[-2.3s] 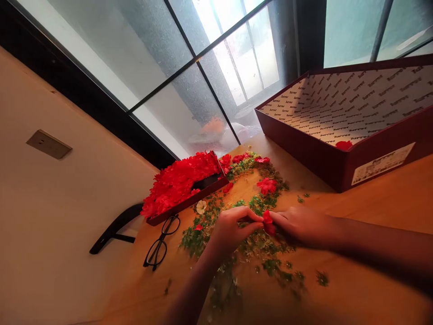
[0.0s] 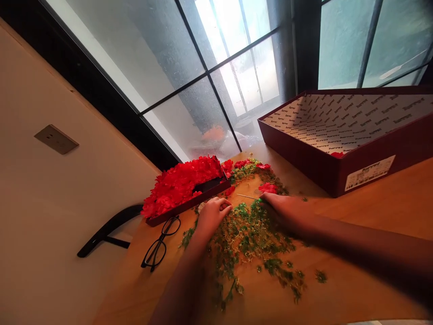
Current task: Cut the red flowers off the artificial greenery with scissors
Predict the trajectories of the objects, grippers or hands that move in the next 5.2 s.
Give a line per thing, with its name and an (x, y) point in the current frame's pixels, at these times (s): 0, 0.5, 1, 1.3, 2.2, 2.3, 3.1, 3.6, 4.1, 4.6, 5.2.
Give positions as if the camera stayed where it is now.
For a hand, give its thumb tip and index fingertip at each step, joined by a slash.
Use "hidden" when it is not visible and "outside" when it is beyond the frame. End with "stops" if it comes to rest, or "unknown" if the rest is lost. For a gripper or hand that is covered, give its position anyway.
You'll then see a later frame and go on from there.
left hand: (233, 206)/(232, 207) (235, 197)/(236, 193) (237, 198)/(238, 195) (237, 199)/(239, 195) (210, 190)/(212, 187) (181, 189)/(184, 187) (184, 192)/(180, 189) (184, 188)/(179, 184) (209, 179)/(208, 182) (206, 180)/(206, 178) (210, 176)/(209, 176)

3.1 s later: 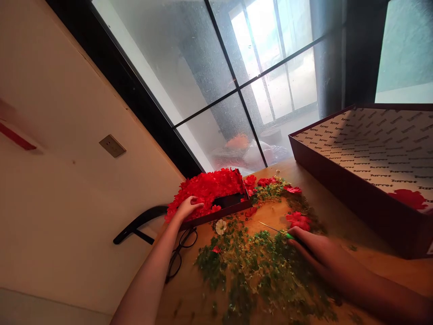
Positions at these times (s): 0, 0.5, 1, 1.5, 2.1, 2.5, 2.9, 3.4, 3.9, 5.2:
green-handled needle tool: (284, 234) (285, 234) (284, 232) (284, 233) (285, 231) (283, 237) (283, 237) (290, 237) (293, 253) (269, 229)
red fabric flower: hidden hidden (227, 198) (226, 199) (231, 196) (255, 224) (261, 230) (274, 235) (287, 252) (283, 235)
left hand: (204, 204)/(200, 199) (204, 200)/(200, 195) (229, 194)/(229, 196) (227, 195)/(227, 192) (231, 193)/(230, 193) (254, 218)/(253, 215) (257, 223)/(258, 218) (257, 223)/(259, 216) (283, 258)/(282, 255) (255, 224)/(255, 220)
right hand: (290, 241)/(292, 251) (292, 242)/(294, 252) (291, 239)/(293, 248) (290, 239)/(292, 248) (291, 238)/(294, 248) (291, 245)/(290, 249) (290, 245)/(291, 249) (291, 243)/(283, 240) (291, 260)/(288, 262) (289, 239)/(282, 237)

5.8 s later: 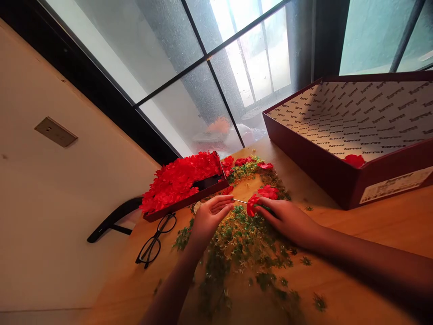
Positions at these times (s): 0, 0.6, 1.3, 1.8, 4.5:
green-handled needle tool: (242, 202) (259, 214) (241, 218) hidden (237, 80)
red fabric flower: (252, 206) (249, 214) (254, 220) (255, 220) (365, 151)
left hand: (235, 206)/(236, 199) (243, 215)/(243, 213) (247, 223)/(247, 219) (247, 223)/(249, 223) (227, 213)/(231, 210)
right hand: (257, 209)/(254, 209) (256, 218)/(249, 216) (256, 226)/(257, 223) (268, 231)/(253, 220) (252, 86)/(256, 93)

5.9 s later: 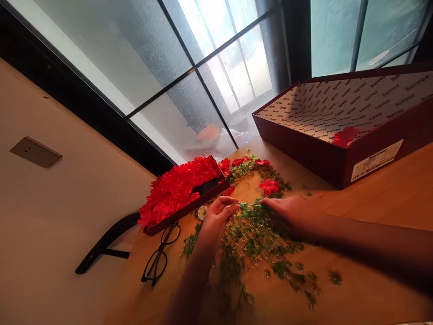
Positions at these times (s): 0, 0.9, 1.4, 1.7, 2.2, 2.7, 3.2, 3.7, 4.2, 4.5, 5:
green-handled needle tool: (256, 205) (250, 218) (256, 216) (257, 201) (259, 199) (259, 199) (255, 205) (256, 205) (257, 204) (262, 198) (260, 193)
left hand: (240, 205)/(235, 203) (260, 224)/(256, 217) (253, 218)/(252, 210) (190, 192)/(191, 190) (195, 186)/(196, 185) (239, 210)/(240, 211) (227, 200)/(228, 200) (234, 201)/(233, 197) (239, 207)/(240, 205) (184, 193)/(188, 192) (195, 191)/(192, 190)
right hand: (269, 215)/(263, 210) (273, 229)/(260, 220) (266, 224)/(262, 224) (263, 208)/(262, 212) (264, 204)/(263, 208) (263, 204)/(265, 209) (261, 209)/(263, 213) (262, 209)/(263, 214) (263, 208)/(262, 214) (265, 202)/(258, 206) (262, 198)/(253, 199)

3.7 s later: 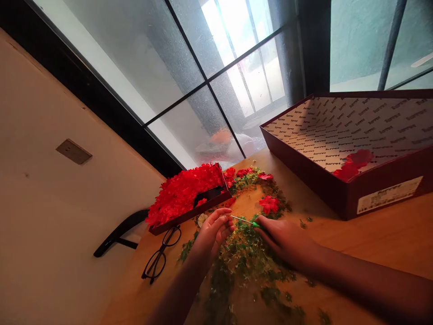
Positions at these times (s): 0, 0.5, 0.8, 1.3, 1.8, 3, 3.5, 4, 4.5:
green-handled needle tool: (252, 223) (253, 223) (257, 218) (256, 213) (254, 214) (254, 215) (253, 227) (252, 233) (254, 233)
red fabric flower: hidden hidden hidden hidden hidden (204, 212) (225, 224) (226, 228) (246, 231)
left hand: (230, 217)/(230, 212) (234, 224)/(237, 220) (187, 201)/(191, 199) (198, 198)/(196, 196) (181, 202)/(184, 201) (197, 214)/(205, 213) (228, 227)/(216, 211) (228, 234)/(218, 217) (239, 242)/(235, 223)
right hand: (257, 229)/(259, 233) (257, 229)/(258, 233) (258, 225)/(253, 226) (257, 219)/(249, 217) (256, 220)/(248, 219) (255, 220)/(248, 222) (253, 231)/(249, 229) (255, 237)/(249, 234) (255, 237)/(251, 234)

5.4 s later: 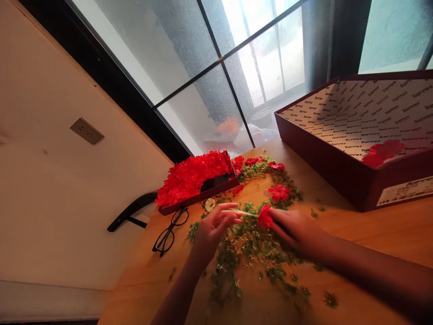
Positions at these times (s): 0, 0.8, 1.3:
green-handled needle tool: (252, 215) (253, 206) (253, 212)
left hand: (236, 216)/(239, 208) (240, 201)/(236, 201) (248, 212)/(242, 206)
right hand: (266, 223)/(264, 227) (266, 213)/(262, 216) (264, 218)/(261, 220)

